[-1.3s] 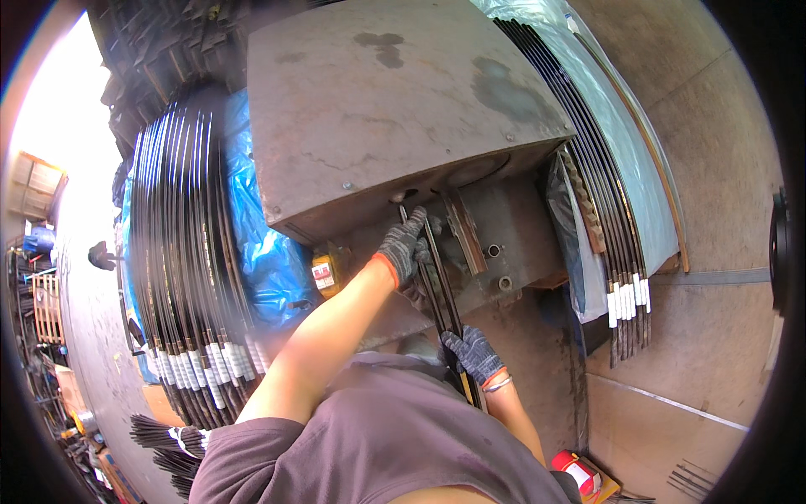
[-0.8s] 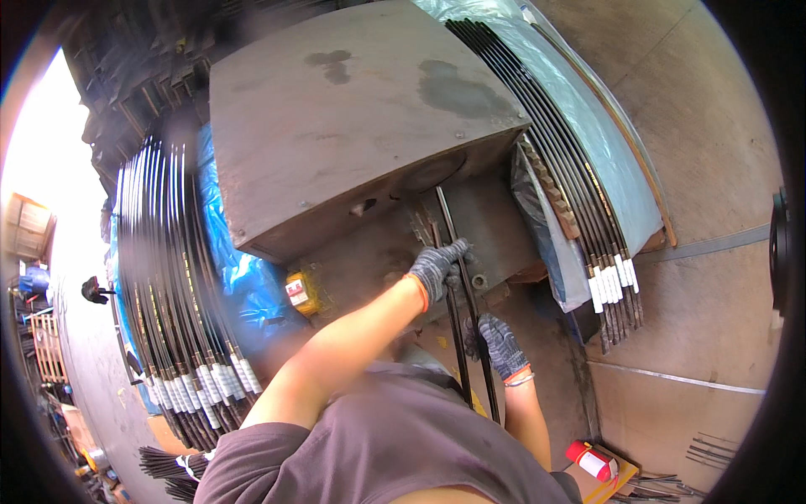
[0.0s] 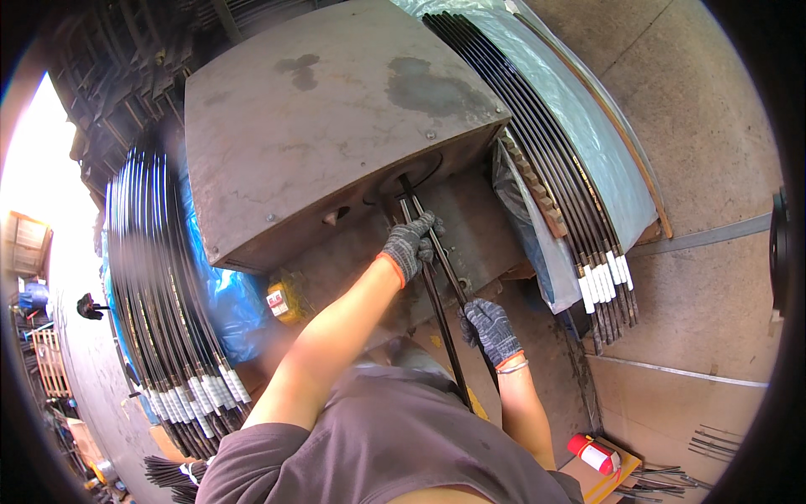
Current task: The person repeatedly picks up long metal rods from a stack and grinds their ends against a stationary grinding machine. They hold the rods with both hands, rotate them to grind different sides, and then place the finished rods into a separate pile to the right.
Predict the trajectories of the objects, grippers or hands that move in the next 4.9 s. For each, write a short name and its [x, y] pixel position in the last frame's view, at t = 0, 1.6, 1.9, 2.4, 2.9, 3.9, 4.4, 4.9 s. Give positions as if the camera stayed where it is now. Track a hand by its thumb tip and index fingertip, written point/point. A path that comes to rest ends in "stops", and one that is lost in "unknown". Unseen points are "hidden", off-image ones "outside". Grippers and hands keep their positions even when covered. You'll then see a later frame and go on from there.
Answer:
pair of long black metal rods with white labels: [466, 343] [486, 341] [492, 336] [491, 336] [485, 340] [458, 345] [567, 180] [574, 144]
left hand: [429, 213]/[437, 224] [437, 200]/[441, 214] [438, 197]/[443, 209] [434, 193]/[439, 206] [435, 199]/[442, 208] [384, 184]/[397, 192] [396, 244]/[411, 228] [296, 305]/[292, 287]
right hand: [467, 309]/[467, 321] [477, 336]/[474, 338] [478, 330]/[482, 330] [475, 330]/[482, 332] [470, 336]/[474, 339] [473, 387]/[477, 380] [563, 357]/[578, 358] [615, 230]/[631, 223]

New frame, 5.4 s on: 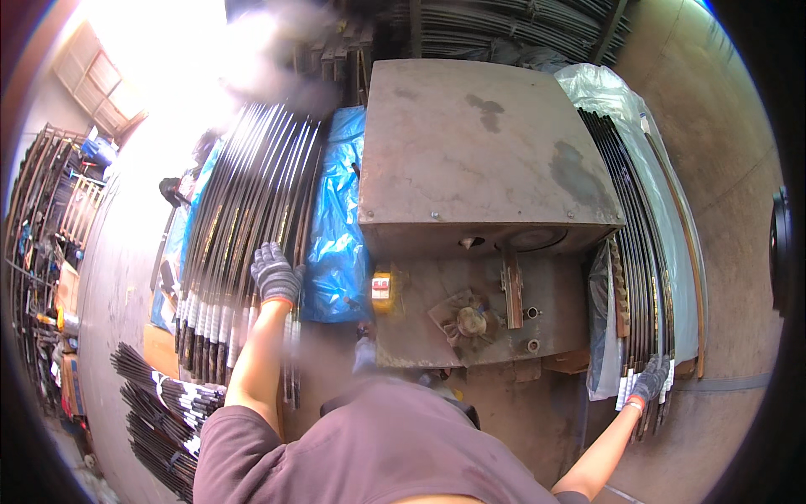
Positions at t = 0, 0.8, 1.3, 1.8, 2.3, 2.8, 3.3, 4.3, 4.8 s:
pair of long black metal rods with white labels: [295, 246] [293, 241] [296, 223] [312, 226] [311, 240] [323, 241] [268, 201] [499, 376] [494, 402]
left hand: [302, 268]/[272, 242] [293, 245]/[279, 237] [291, 219]/[280, 212] [304, 237]/[293, 201] [319, 242]/[305, 230] [330, 238]/[322, 230] [279, 193]/[278, 190] [481, 247]/[482, 242] [497, 285]/[495, 291]
right hand: [657, 357]/[667, 358] [641, 371]/[654, 364] [606, 363]/[615, 352] [592, 375]/[601, 366] [579, 370]/[588, 360] [574, 377]/[583, 369] [559, 370]/[568, 362] [497, 424]/[507, 419] [511, 384]/[509, 385]

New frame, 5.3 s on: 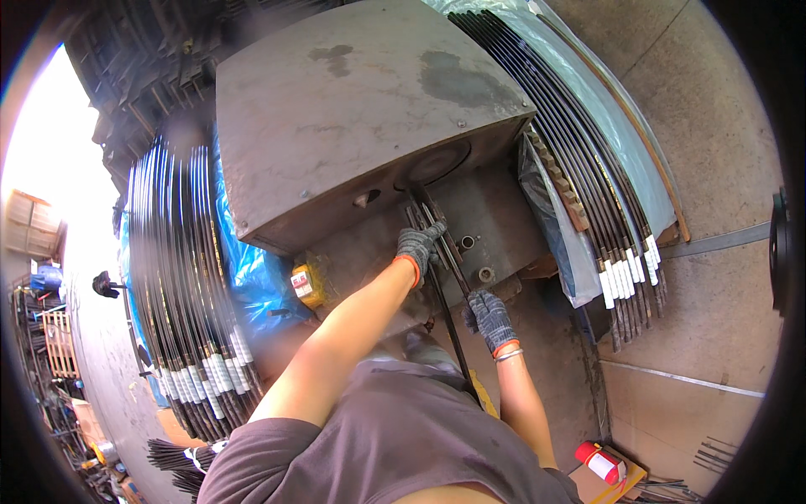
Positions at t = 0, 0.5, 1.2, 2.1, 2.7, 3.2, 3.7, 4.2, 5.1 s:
left hand: [443, 222]/[438, 234] [440, 221]/[430, 233] [440, 222]/[434, 233] [438, 218]/[437, 231] [439, 219]/[435, 230] [435, 217]/[433, 230] [440, 218]/[438, 229] [438, 219]/[437, 228] [420, 206]/[430, 226]
right hand: [472, 296]/[469, 304] [467, 288]/[464, 299] [464, 288]/[462, 295] [461, 281]/[460, 288] [460, 280]/[458, 286] [459, 277]/[459, 281] [461, 276]/[456, 279] [456, 275]/[455, 278] [465, 317]/[461, 318]

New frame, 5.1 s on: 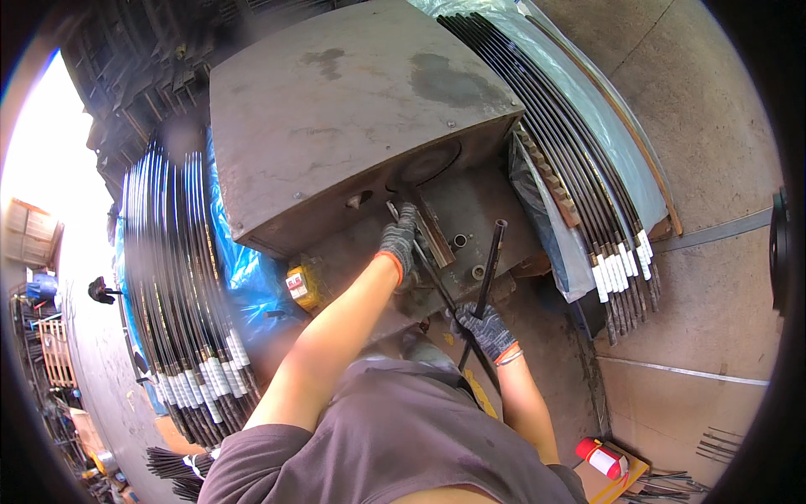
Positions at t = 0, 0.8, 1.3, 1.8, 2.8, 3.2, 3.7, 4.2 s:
pair of long black metal rods with white labels: [471, 333] [474, 315] [474, 314] [473, 313] stops
left hand: [413, 207]/[423, 226] [435, 228]/[432, 240] [435, 227]/[433, 239] [433, 226]/[426, 239] [435, 225]/[428, 235] [434, 223]/[427, 233] [436, 225]/[418, 232] [432, 220]/[429, 235]
right hand: [460, 316]/[455, 317] [458, 287]/[458, 290] [458, 282]/[462, 282] stops

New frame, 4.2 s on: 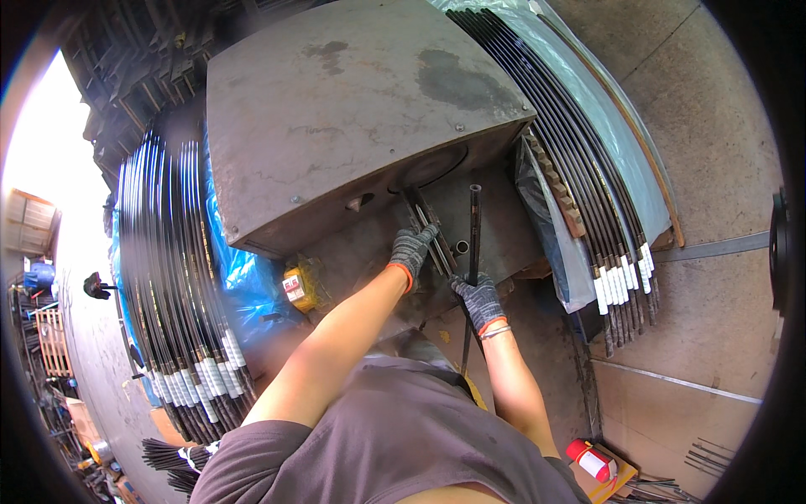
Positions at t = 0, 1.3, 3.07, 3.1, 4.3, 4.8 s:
pair of long black metal rods with white labels: [470, 312] [426, 349] [428, 344] [428, 344] [474, 346] [477, 339]
left hand: [435, 223]/[431, 237] [390, 249]/[401, 251] [391, 218]/[396, 225] [391, 218]/[396, 226] [458, 222]/[463, 233] [451, 208]/[458, 219]
right hand: [453, 282]/[456, 285] [413, 308]/[420, 299] [410, 319]/[407, 320] [410, 319]/[407, 320] [487, 327]/[477, 333] [486, 311]/[486, 322]

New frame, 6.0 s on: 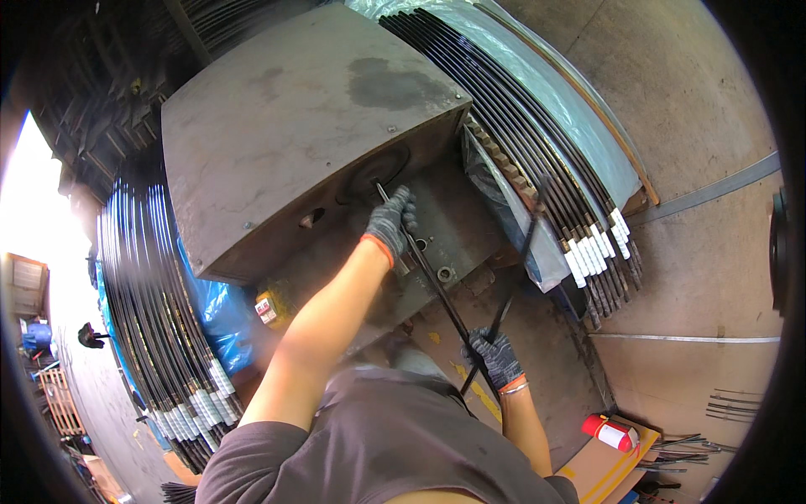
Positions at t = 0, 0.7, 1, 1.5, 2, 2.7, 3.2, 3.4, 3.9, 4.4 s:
pair of long black metal rods with white labels: [479, 353] [483, 330] [487, 328] [480, 347] [448, 354] [428, 317] [539, 159] [546, 146] [533, 118] [539, 125]
left hand: [404, 187]/[411, 199] [412, 192]/[418, 204] [412, 190]/[417, 202] [422, 219]/[434, 218] [431, 261]/[445, 253] [284, 151]/[306, 154] [405, 253]/[414, 235] [348, 268]/[354, 252] [253, 309]/[245, 298] [205, 329]/[191, 320]
right hand: [472, 340]/[466, 340] [471, 320]/[470, 321] [472, 319]/[475, 317] [473, 340]/[468, 344] [445, 352]/[438, 356] [513, 393]/[517, 390] [586, 303]/[596, 309] [595, 261]/[609, 263] [593, 215]/[618, 198] [601, 260]/[620, 253]

